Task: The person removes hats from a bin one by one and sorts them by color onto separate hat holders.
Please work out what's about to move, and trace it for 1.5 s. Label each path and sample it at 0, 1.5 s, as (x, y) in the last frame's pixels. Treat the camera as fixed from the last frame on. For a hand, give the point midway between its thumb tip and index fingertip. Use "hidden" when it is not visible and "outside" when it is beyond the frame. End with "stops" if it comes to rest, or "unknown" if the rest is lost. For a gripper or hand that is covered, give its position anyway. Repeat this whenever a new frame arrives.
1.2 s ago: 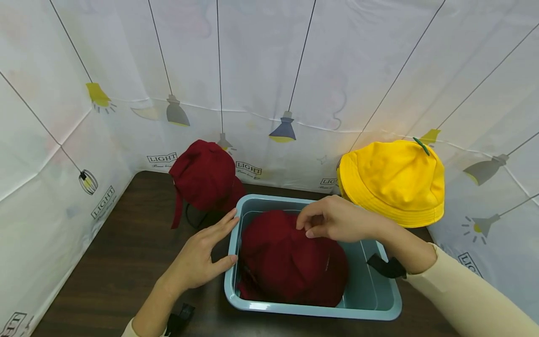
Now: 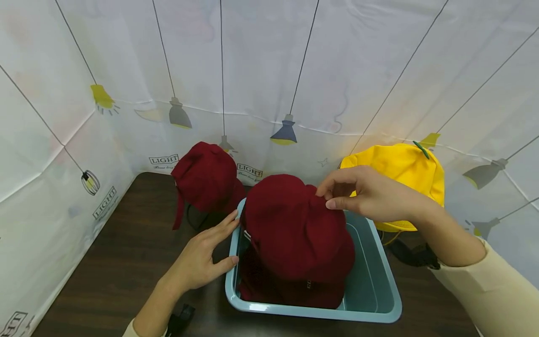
dark red baseball cap: (296, 230) (257, 157)
right hand: (328, 204) (290, 129)

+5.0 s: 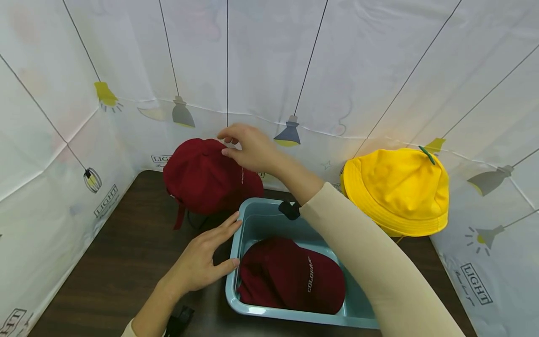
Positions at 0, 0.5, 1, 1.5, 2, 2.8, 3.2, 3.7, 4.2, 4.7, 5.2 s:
right hand: (229, 147) (256, 151) (277, 162) (286, 183) (292, 214) (288, 245) (285, 253) (284, 262) (286, 265) (286, 260) (289, 255)

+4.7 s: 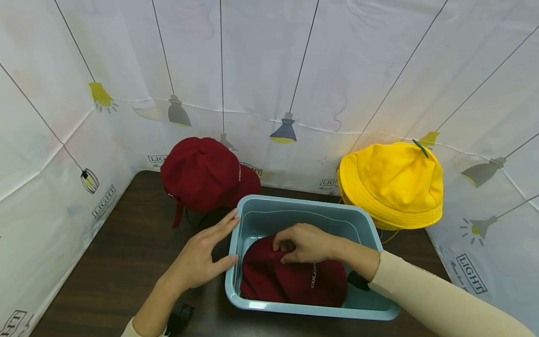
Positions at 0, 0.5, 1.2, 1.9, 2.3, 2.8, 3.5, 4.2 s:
dark red baseball cap: (292, 274) (292, 273) (292, 268) (298, 259) (303, 252) (302, 235) (289, 199) (279, 174)
right hand: (284, 255) (288, 250) (295, 243) (309, 230) (321, 219) (327, 206) (320, 169) (306, 139)

